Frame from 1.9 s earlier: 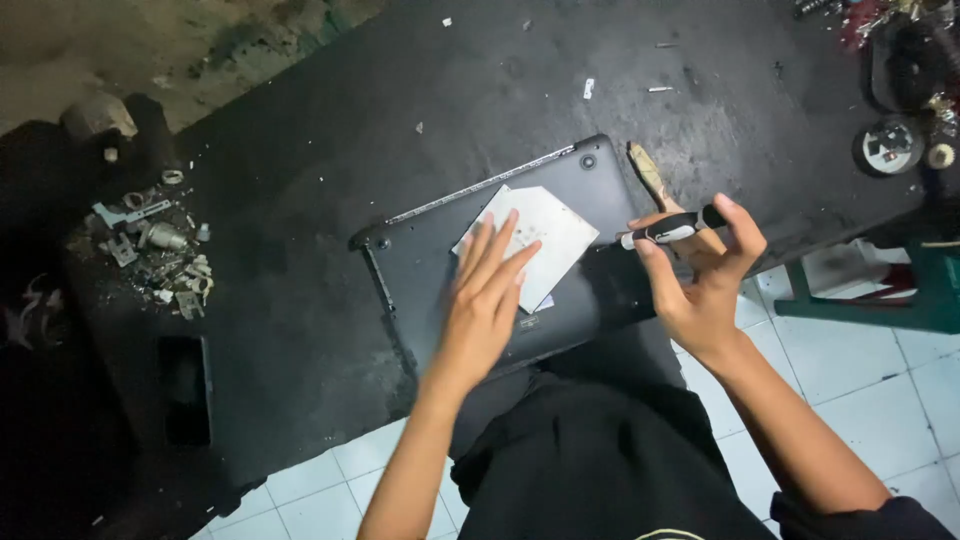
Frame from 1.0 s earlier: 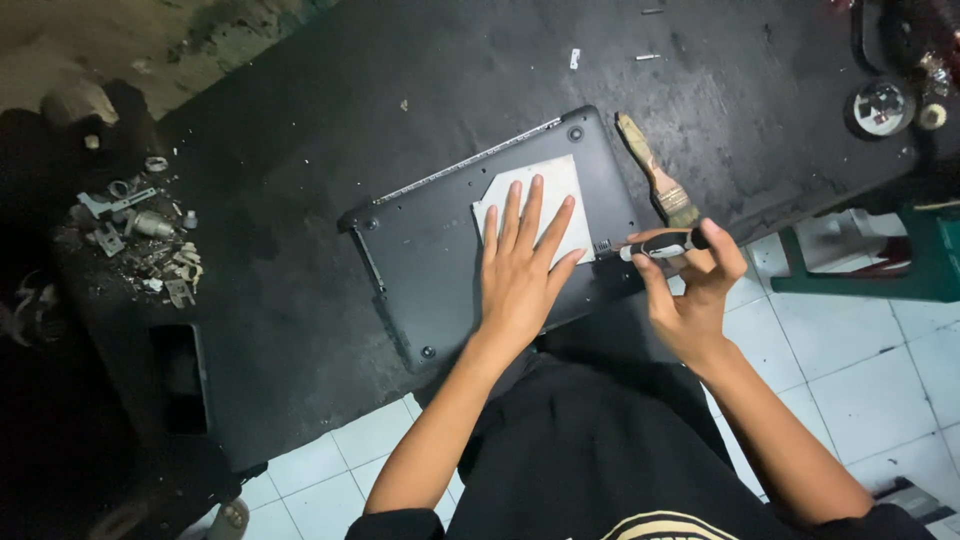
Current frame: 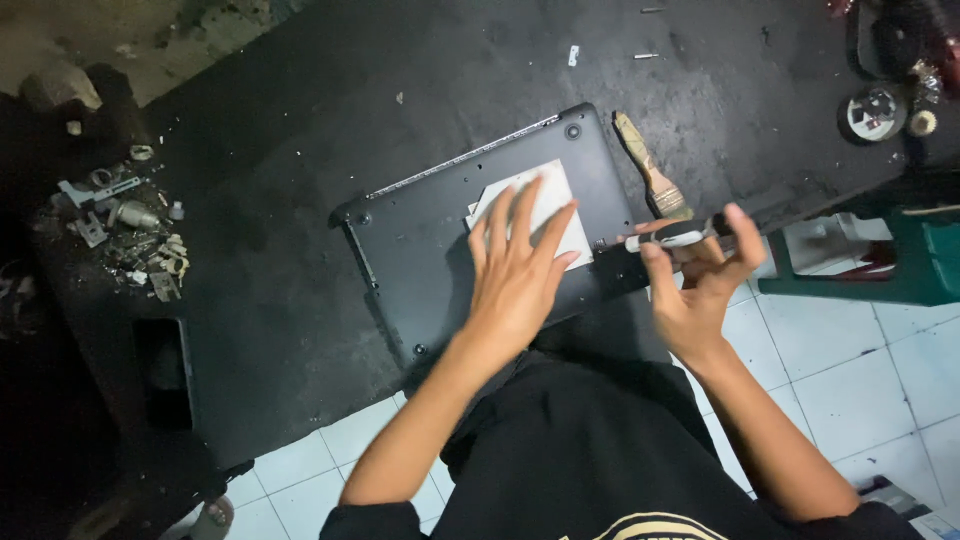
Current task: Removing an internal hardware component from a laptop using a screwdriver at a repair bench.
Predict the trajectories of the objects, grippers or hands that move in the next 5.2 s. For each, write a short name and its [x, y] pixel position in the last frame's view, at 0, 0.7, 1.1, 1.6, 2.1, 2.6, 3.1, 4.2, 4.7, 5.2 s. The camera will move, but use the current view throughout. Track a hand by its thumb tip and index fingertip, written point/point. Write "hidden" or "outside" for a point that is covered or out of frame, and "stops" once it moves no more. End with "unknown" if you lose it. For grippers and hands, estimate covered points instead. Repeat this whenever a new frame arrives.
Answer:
black and white screwdriver: [677, 234] [687, 209] [672, 205] [666, 208] [657, 219] [671, 198] [671, 195] [672, 192] [745, 248] [759, 320]
left hand: [572, 257]/[572, 207] [584, 246]/[580, 210] [584, 242]/[579, 209] [585, 239]/[580, 208] [584, 240]/[580, 209] [584, 239]/[581, 208] [584, 239]/[579, 210] [583, 238]/[579, 211] [593, 274]/[590, 264] [594, 327]/[588, 312]
right hand: [645, 244]/[728, 206] [650, 216]/[752, 180] [641, 211]/[734, 176] [633, 212]/[720, 177] [630, 225]/[707, 195] [637, 206]/[728, 166] [638, 206]/[725, 169] [645, 196]/[728, 159] [695, 254]/[830, 220] [685, 327]/[746, 301]

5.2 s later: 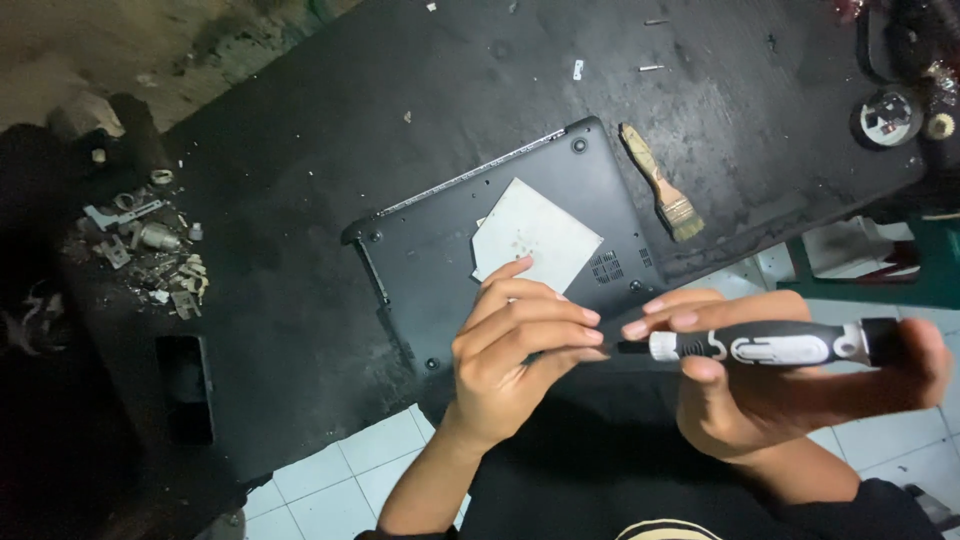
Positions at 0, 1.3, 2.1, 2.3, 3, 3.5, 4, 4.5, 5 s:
black and white screwdriver: [768, 343] [750, 490] [697, 223] [676, 221] [648, 219] [623, 219] [628, 226] stops
left hand: [601, 349]/[594, 335] [576, 408]/[569, 400] [596, 274]/[596, 217] [593, 259]/[586, 216] stops
right hand: [692, 350]/[755, 325] [668, 485]/[660, 413] [666, 230]/[757, 201] [644, 227]/[739, 189] [620, 224]/[688, 195] [606, 232]/[636, 192] [606, 233]/[646, 204] [600, 232]/[652, 201] [605, 233]/[643, 210]

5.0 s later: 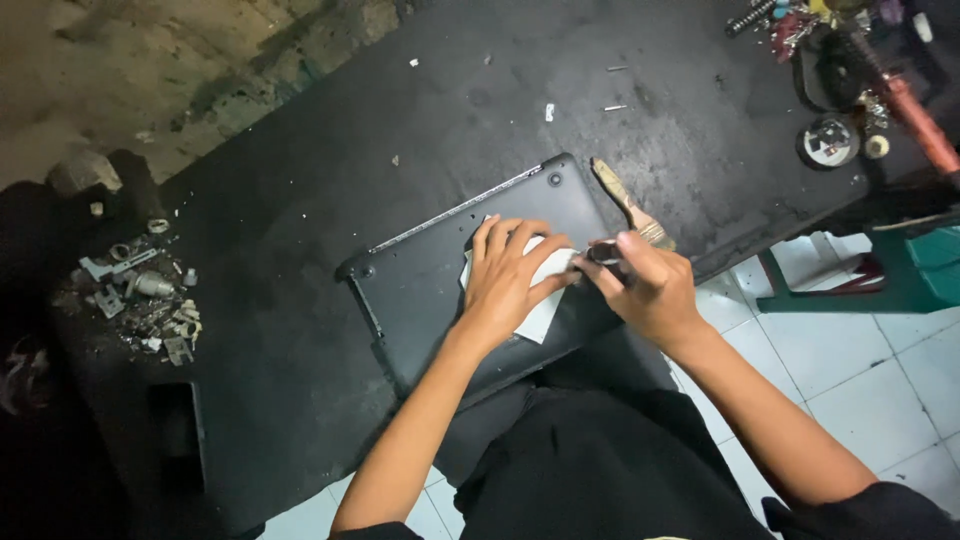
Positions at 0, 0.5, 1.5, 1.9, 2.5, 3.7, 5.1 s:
black and white screwdriver: [603, 255] [610, 257] [608, 247] [604, 252] [604, 250] [607, 251] [691, 190]
left hand: [574, 278]/[567, 247] [574, 277]/[569, 250] [575, 277]/[566, 248] [576, 275]/[569, 248] [576, 276]/[568, 247] [570, 277]/[569, 247] [548, 310]/[470, 246]
right hand: [586, 259]/[618, 235] [588, 260]/[625, 235] [578, 266]/[616, 223] [591, 257]/[601, 228] [592, 258]/[608, 230] [588, 260]/[621, 235] [682, 209]/[727, 146]

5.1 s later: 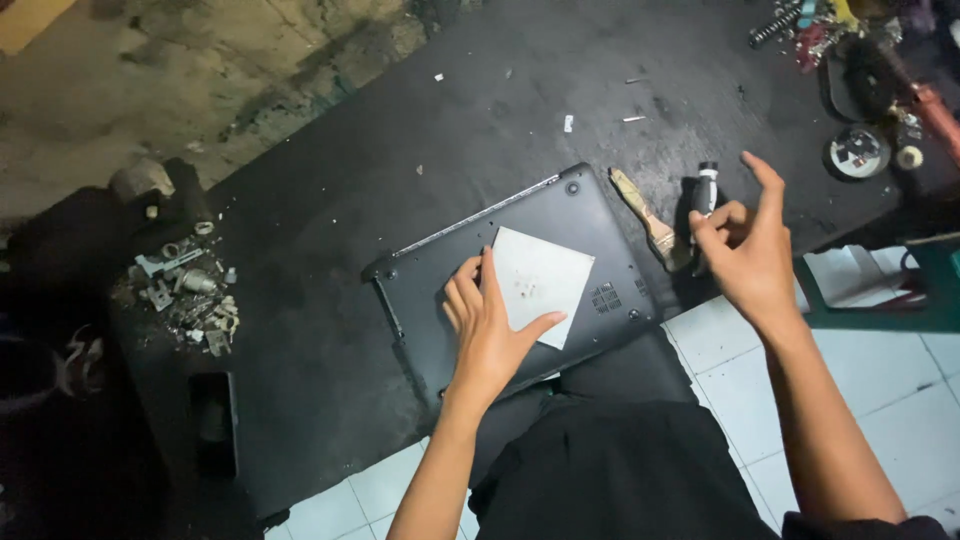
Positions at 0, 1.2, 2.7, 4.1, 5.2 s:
silver optical disc drive: [537, 285] [560, 328] [558, 293] [549, 309] [536, 295]
black and white screwdriver: [705, 199] [669, 187] [659, 191] [659, 191] [663, 177]
left hand: [561, 315]/[487, 250] [538, 335]/[511, 311] [537, 369]/[509, 303] [508, 342]/[460, 286] [530, 308]/[525, 290]
right hand: [697, 218]/[743, 156] [675, 213]/[684, 196] [609, 302]/[586, 280] [596, 329]/[587, 315] [659, 188]/[688, 190]

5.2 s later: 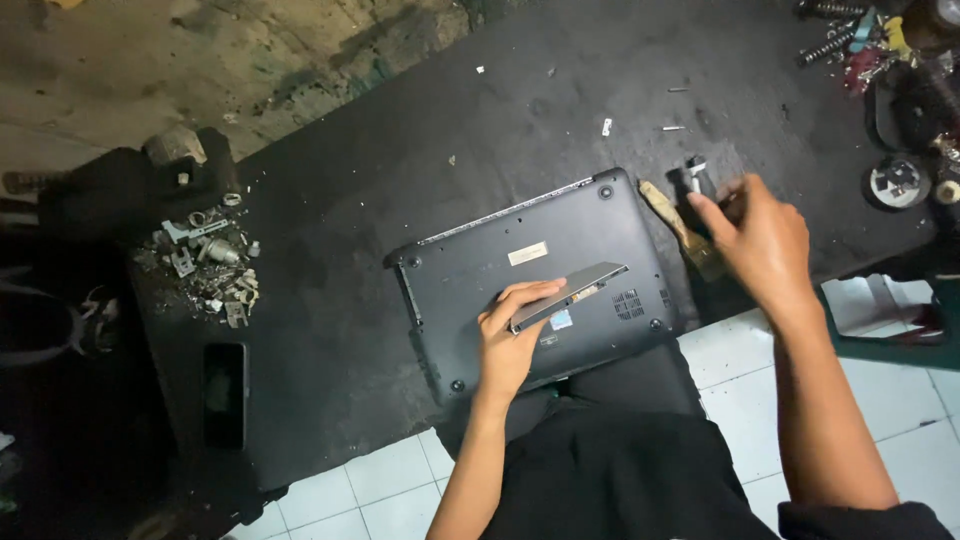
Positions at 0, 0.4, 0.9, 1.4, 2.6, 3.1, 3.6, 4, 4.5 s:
black and white screwdriver: [702, 189] [723, 242] [679, 249] [669, 251] stops
left hand: [558, 308]/[556, 289] [554, 304]/[555, 289] [546, 293]/[553, 291] stops
right hand: [695, 199]/[724, 204] [736, 246]/[704, 242] [647, 273]/[659, 246] [633, 274]/[647, 244] stops

